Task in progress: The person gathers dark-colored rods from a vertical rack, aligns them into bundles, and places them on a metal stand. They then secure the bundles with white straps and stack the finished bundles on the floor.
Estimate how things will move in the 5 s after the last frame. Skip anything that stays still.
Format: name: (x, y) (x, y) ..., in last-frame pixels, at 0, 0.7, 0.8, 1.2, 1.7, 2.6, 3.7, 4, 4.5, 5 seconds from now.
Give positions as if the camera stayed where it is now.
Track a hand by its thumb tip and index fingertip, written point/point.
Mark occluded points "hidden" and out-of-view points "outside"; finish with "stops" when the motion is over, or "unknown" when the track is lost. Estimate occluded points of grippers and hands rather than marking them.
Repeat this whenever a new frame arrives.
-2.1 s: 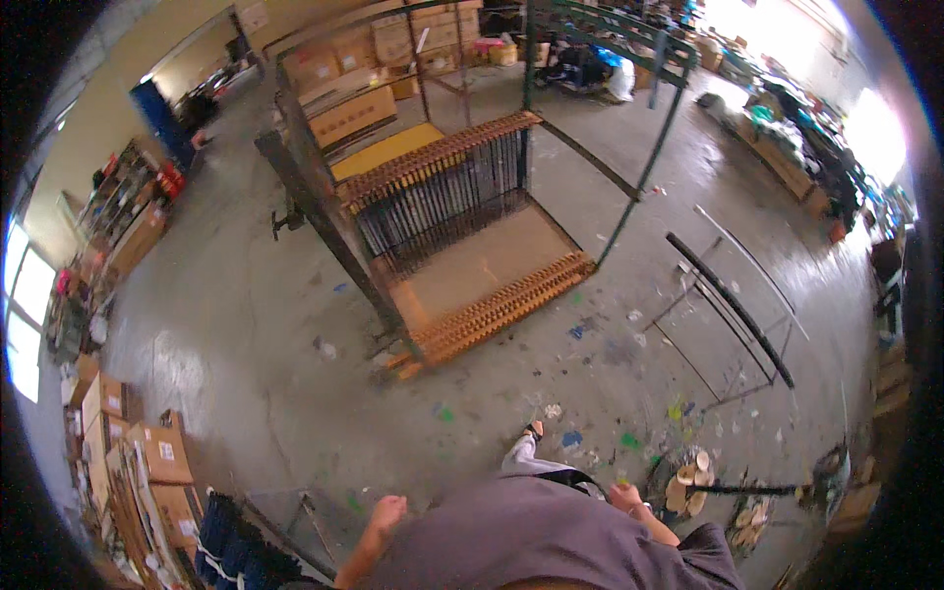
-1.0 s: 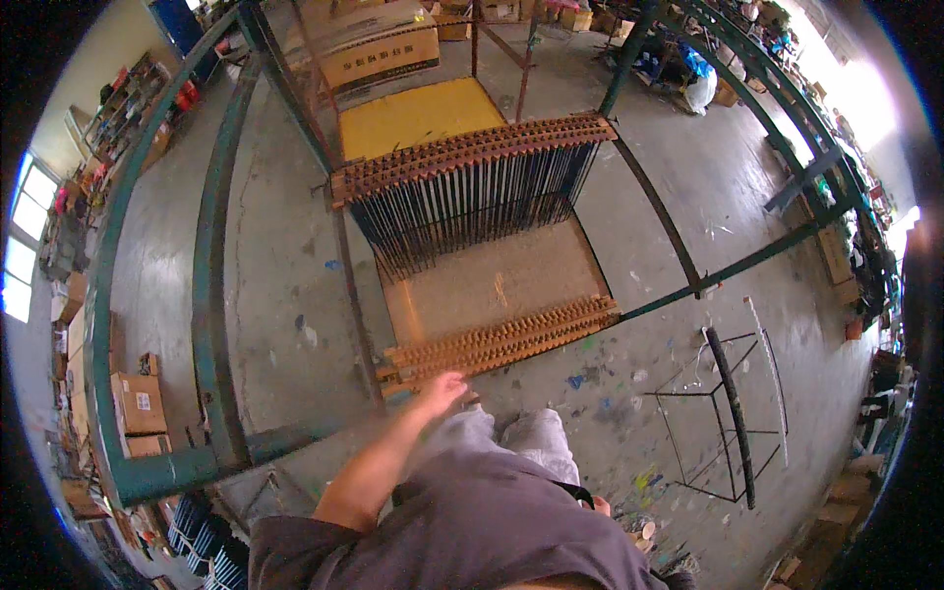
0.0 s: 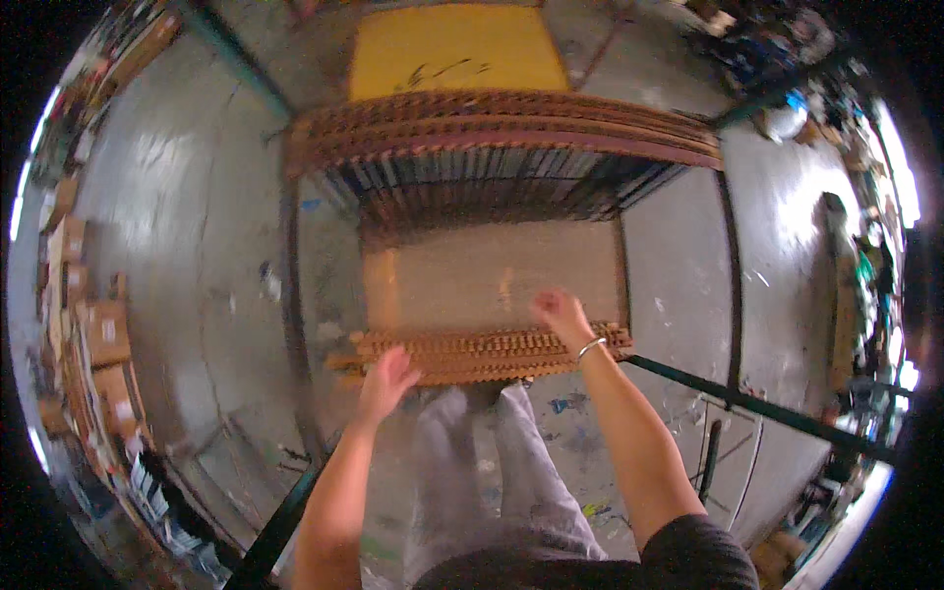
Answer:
bundle of dark blue rods: hidden hidden hidden (352, 180) (363, 201) (408, 346) (474, 438) (469, 430) (449, 415) (378, 294)
reddish notched wooden strip: (509, 140) (509, 140) (509, 140) (509, 140) (509, 140) (486, 136) (483, 349) (483, 344) (498, 324) (498, 324)
left hand: (416, 376)/(401, 351) (360, 187)/(322, 183) (360, 182)/(325, 180) (375, 180)/(357, 172) (378, 192)/(368, 193) (419, 357)/(407, 360) (490, 478)/(474, 471) (477, 465)/(463, 459) (449, 438)/(440, 440) (381, 287)/(377, 293)
right hand: (535, 309)/(539, 303) (435, 180)/(454, 167) (430, 174)/(448, 164) (405, 179)/(412, 171) (371, 224)/(369, 208) (511, 138)/(507, 138) (515, 341)/(514, 346) (493, 335)/(495, 339) (480, 343)/(479, 347) (517, 322)/(515, 324)

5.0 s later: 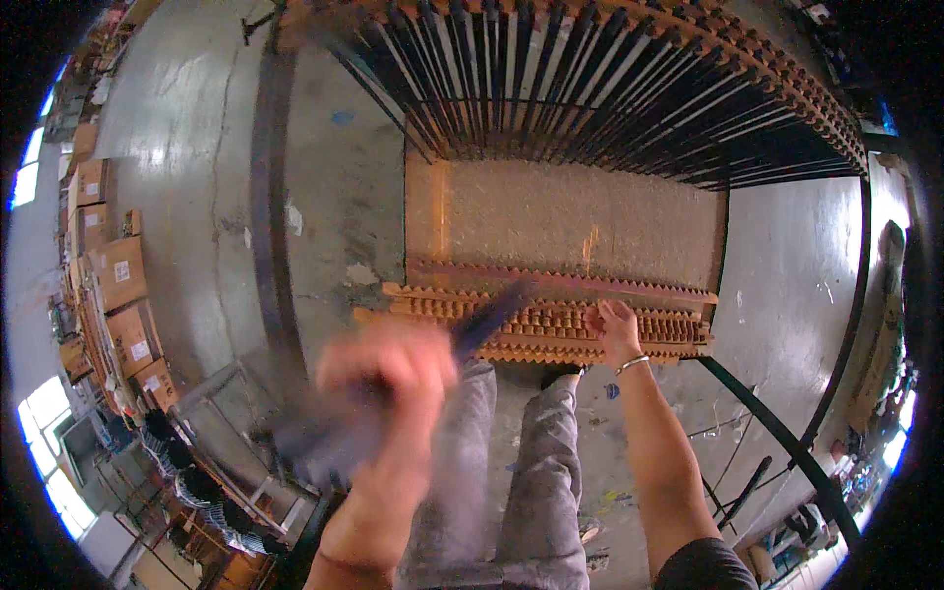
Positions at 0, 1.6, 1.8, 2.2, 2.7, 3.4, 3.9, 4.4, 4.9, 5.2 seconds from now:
bundle of dark blue rods: (413, 376) (386, 81) (389, 73) (395, 84) (374, 209) (580, 115) (579, 76) (597, 76) (588, 89) (583, 154)
left hand: (420, 362)/(410, 366) (416, 68)/(379, 54) (424, 70)/(402, 64) (433, 84)/(404, 69) (424, 177)/(404, 171) (627, 125)/(592, 100) (610, 77)/(564, 56) (637, 86)/(591, 53) (643, 111)/(604, 83) (637, 173)/(616, 140)
right hand: (604, 302)/(600, 304) (492, 52)/(516, 40) (464, 58)/(478, 42) (396, 101)/(401, 70) (415, 219)/(414, 179) (586, 163)/(596, 133) (693, 109)/(717, 90) (657, 79)/(676, 54) (584, 128)/(600, 79) (575, 182)/(583, 146)

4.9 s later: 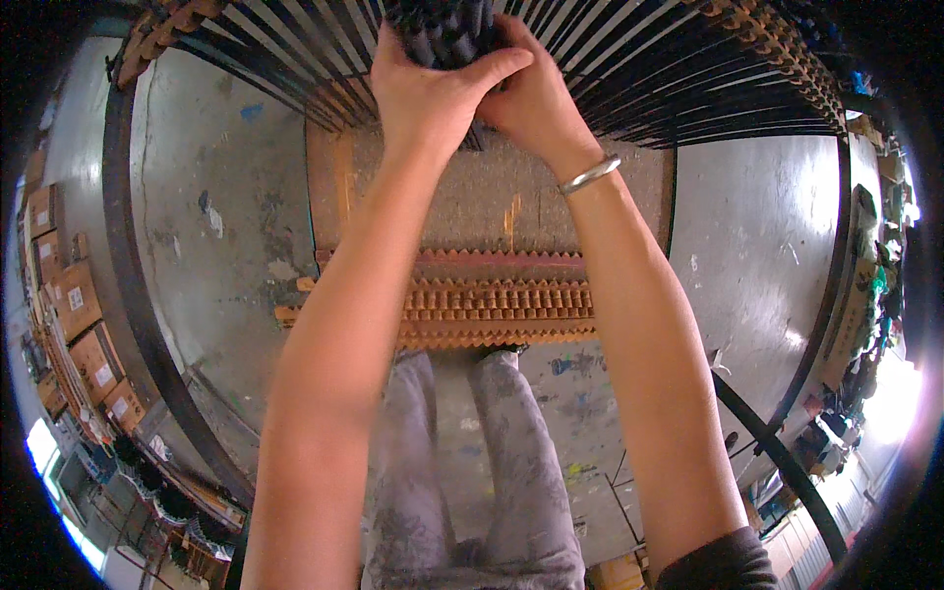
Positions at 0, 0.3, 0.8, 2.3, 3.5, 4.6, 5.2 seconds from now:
bundle of dark blue rods: (445, 35) (451, 119) (580, 191) (631, 47) (696, 315) (577, 541) (626, 563)
left hand: (522, 51)/(469, 24) (516, 133)/(483, 94) (636, 207)/(628, 164) (680, 52)/outside (683, 318)/(658, 246) (451, 521)/(478, 476) (569, 523)/(578, 506)
right hand: (447, 85)/(468, 20) (450, 154)/(460, 108) (553, 182)/(570, 164) (668, 50)/(668, 17) (622, 280)/(645, 242) (494, 513)/(506, 499) (579, 532)/(591, 517)

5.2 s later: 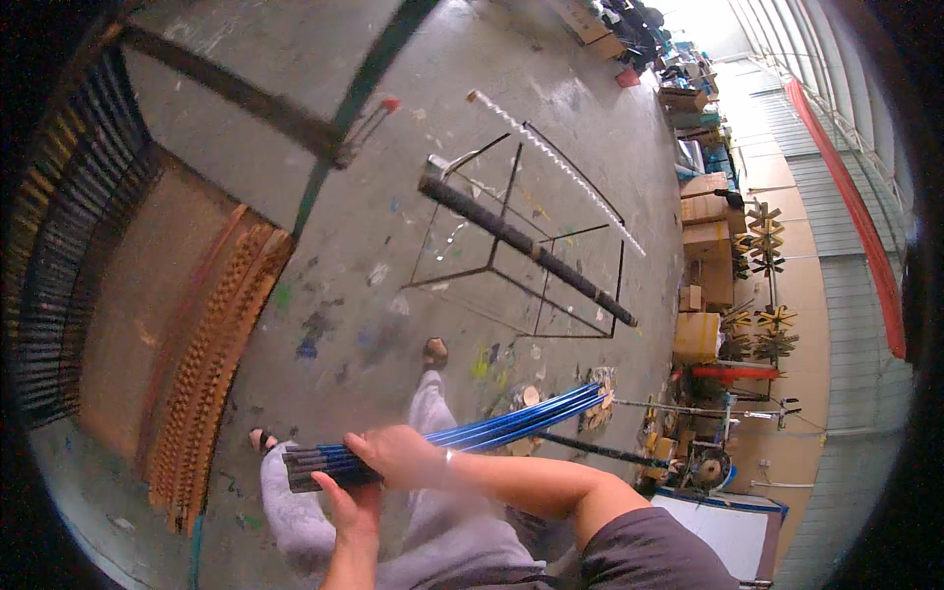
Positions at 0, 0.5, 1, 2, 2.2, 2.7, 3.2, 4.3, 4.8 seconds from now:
bundle of dark blue rods: (450, 441) (597, 258) (588, 203) (499, 234) stops
left hand: (309, 477)/(343, 443) (508, 337)/(519, 318) (564, 286)/(567, 284) (491, 354)/(491, 355) (469, 396)/(459, 396) (400, 448)/(382, 449) (335, 437)/(325, 441) unknown
right hand: (378, 463)/(358, 441) (545, 328)/(511, 305) (568, 265)/(547, 266) (563, 267)/(523, 240) (571, 266)/(529, 233) (494, 332)/(467, 303) (389, 333)/(363, 308) (109, 74)/(121, 52) (89, 94)/(96, 81)

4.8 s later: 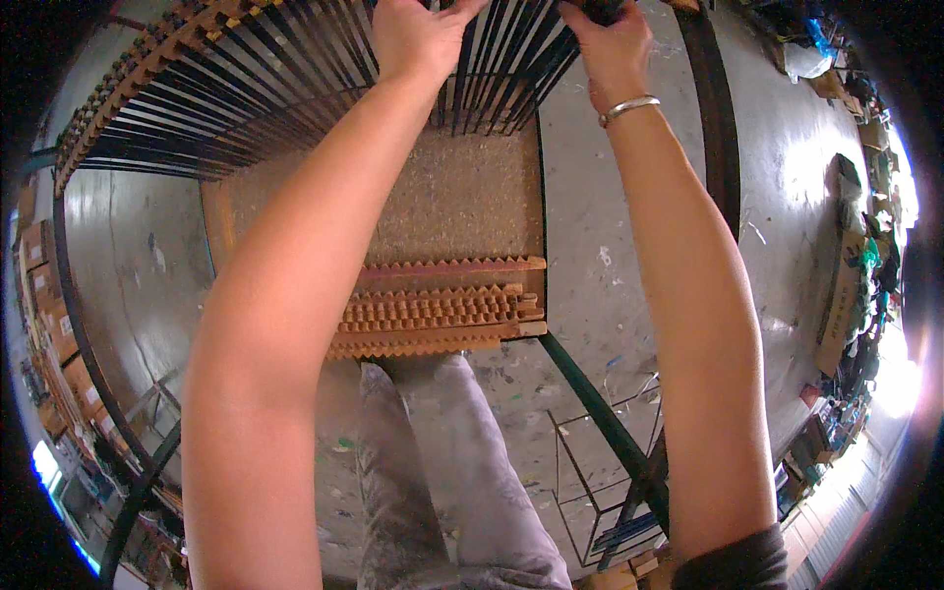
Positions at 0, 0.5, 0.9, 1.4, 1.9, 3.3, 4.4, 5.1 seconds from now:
orange-brown notched wooden strip: outside outside outside outside outside (314, 327) (367, 277) (367, 277)
bundle of dark blue rods: hidden (496, 33) (467, 78) (405, 269) (227, 351) (228, 488) (228, 485) (75, 285)
left hand: outside (553, 37)/outside (500, 73)/(482, 74) (417, 245)/(393, 244) (234, 327)/(226, 331) (245, 513)/(227, 509) (229, 524)/(223, 516) (69, 264)/(69, 262)
right hand: (577, 8)/(596, 1) (495, 14)/(473, 4) (458, 110)/(458, 68) (416, 230)/(393, 229) (317, 3)/(316, 27) (367, 324)/(362, 327) (439, 318)/(440, 322) (457, 335)/(460, 336)

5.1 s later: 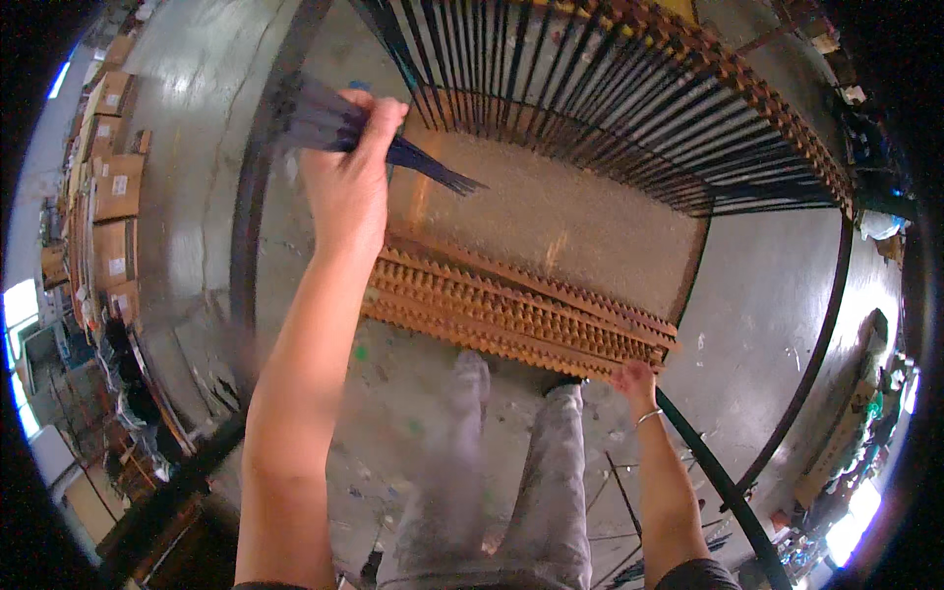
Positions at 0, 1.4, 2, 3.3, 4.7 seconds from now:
bundle of dark blue rods: (372, 140) (389, 49) (392, 39) (522, 86) (535, 57)
left hand: (391, 106)/(378, 103) (401, 27)/(392, 29) (404, 26)/(397, 14) (562, 87)/(553, 81) (529, 73)/(526, 61)
right hand: (622, 367)/(623, 368) (504, 36)/(537, 19) (420, 32)/(434, 14) (529, 157)/(548, 123) (611, 60)/(623, 45)

